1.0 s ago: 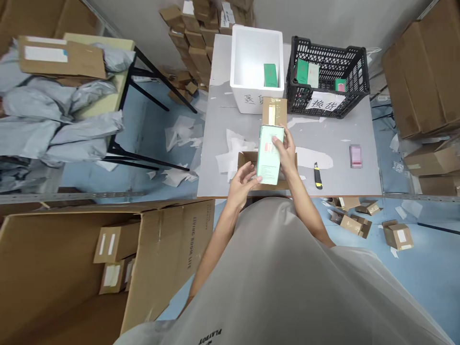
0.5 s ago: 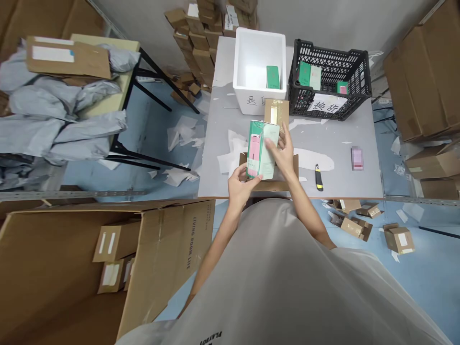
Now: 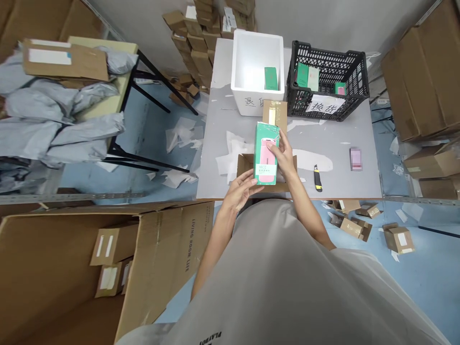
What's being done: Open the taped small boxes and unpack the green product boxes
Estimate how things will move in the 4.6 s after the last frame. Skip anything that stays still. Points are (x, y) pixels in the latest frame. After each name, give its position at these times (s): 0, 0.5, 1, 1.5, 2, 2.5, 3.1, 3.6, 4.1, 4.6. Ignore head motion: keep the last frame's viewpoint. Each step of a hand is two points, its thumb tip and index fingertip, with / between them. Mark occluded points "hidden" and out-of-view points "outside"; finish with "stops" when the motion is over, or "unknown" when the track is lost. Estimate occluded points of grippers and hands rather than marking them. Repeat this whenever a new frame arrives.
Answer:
left hand: (258, 179)/(256, 170) (263, 174)/(248, 166) (261, 176)/(252, 166) (261, 174)/(256, 166) (267, 174)/(252, 160) (267, 173)/(255, 164) (248, 171)/(261, 168) (261, 180)/(262, 173) (267, 171)/(253, 164) (265, 170)/(253, 162)
right hand: (268, 141)/(273, 121) (258, 138)/(276, 116) (261, 139)/(271, 119) (271, 135)/(275, 119) (264, 136)/(272, 118) (270, 133)/(270, 121) (267, 135)/(269, 131) (274, 134)/(270, 131) (258, 140)/(272, 118) (271, 135)/(270, 124)

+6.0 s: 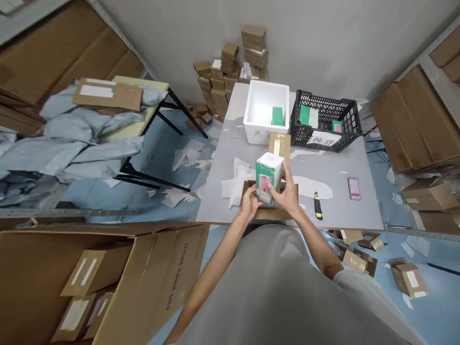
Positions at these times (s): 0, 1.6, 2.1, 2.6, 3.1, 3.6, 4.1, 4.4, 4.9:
green and pink product box: (268, 178) (261, 115) (263, 123) (265, 120) stops
white packing sheet: (231, 191) (231, 191) (231, 191) (231, 191) (231, 191) (236, 180) (267, 194) (272, 198) (266, 199)
left hand: (257, 185)/(260, 185) (257, 125)/(259, 124) (259, 134)/(259, 135) (243, 138)/(245, 133) (248, 194)/(241, 183) (230, 186)/(232, 186) (264, 199)/(270, 192) (264, 197)/(272, 194) (240, 183)/(236, 174)
right hand: (266, 185)/(275, 165) (263, 123)/(262, 122) (265, 129)/(262, 131) (269, 135)/(265, 134) (262, 166)/(259, 166) (269, 182)/(266, 182) (274, 196)/(270, 193) (280, 197)/(279, 197) (282, 196)/(282, 192)

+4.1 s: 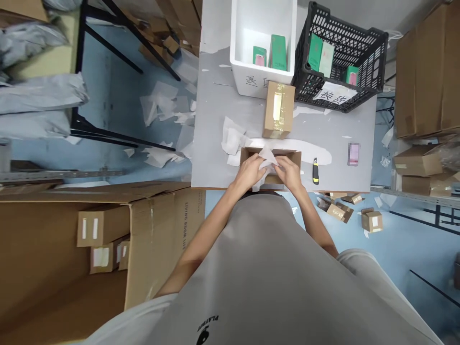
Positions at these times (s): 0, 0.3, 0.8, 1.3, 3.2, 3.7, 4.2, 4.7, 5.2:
open small cardboard box: (270, 166) (270, 166) (270, 166) (270, 166) (270, 166) (269, 166) (282, 182) (314, 202) (351, 218)
white packing sheet: (233, 138) (233, 138) (235, 137) (234, 149) (266, 166) (268, 165) (280, 177) (320, 202) (365, 221)
left hand: (263, 168)/(268, 160) (261, 165)/(270, 161) (233, 147)/(226, 136) (233, 157)/(233, 152) (263, 173)/(267, 169) (241, 171)/(235, 163) (255, 174)/(254, 174) (305, 192)/(303, 192) (356, 207)/(353, 204)
right hand: (274, 165)/(268, 161) (278, 164)/(276, 164) (281, 164)/(281, 160) (279, 166)/(277, 162) (259, 162)/(263, 156) (297, 170)/(300, 170) (307, 189)/(307, 190) (338, 220)/(335, 220) (375, 242)/(370, 242)

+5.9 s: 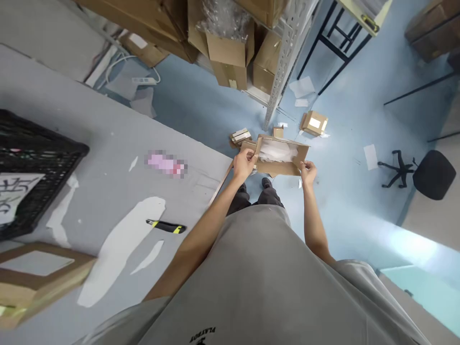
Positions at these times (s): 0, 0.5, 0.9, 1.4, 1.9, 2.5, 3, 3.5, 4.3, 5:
left hand: (256, 156)/(255, 155) (265, 171)/(265, 171) (248, 198)/(246, 199) (175, 341)/(180, 334) outside outside outside outside outside outside
right hand: (302, 161)/(303, 163) (302, 165)/(302, 165) (273, 174)/(275, 174) (176, 306)/(183, 291) outside outside outside outside outside outside

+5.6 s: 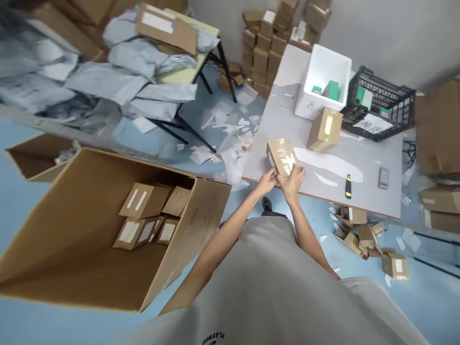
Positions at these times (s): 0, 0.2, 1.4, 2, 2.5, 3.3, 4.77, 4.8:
small box with shiny tape: (282, 157) (292, 160) stops
small taped box with white label: (129, 233) (129, 233) (129, 233) (128, 235) (146, 243) (224, 172) (315, 162) (315, 162)
left hand: (277, 181)/(279, 166) (284, 180)/(289, 168) (131, 248)/(123, 245) (142, 227)/(121, 228) (158, 239)/(141, 236) (235, 191)/(241, 160) (166, 238)/(165, 232) (165, 239)/(164, 235)
right hand: (278, 174)/(291, 163) (285, 176)/(295, 170) (172, 229)/(175, 226) (164, 239)/(156, 242) (168, 238)/(166, 240) (251, 187)/(239, 162) (180, 198)/(184, 196) (182, 198)/(186, 196)

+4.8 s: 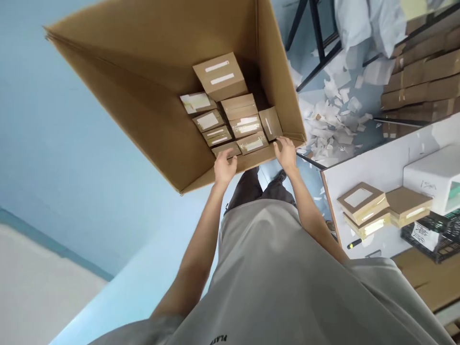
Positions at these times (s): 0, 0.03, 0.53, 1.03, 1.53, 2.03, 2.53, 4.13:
small taped box with white labels: (252, 143) (252, 143) (251, 142) (252, 144) (248, 142) (264, 133) (354, 212) (380, 230)
left hand: (235, 157)/(235, 149) (232, 156)/(230, 148) (255, 154)/(252, 142) (252, 150)/(250, 136) (251, 150)/(249, 133) (262, 160)/(266, 137) (332, 220)/(350, 221) (314, 178)/(318, 167)
right hand: (276, 143)/(275, 140) (275, 142)/(274, 140) (276, 146)/(275, 149) (272, 146)/(271, 149) (266, 142)/(265, 145) (280, 163)/(291, 146) (339, 231)/(365, 229) (336, 183)/(343, 177)

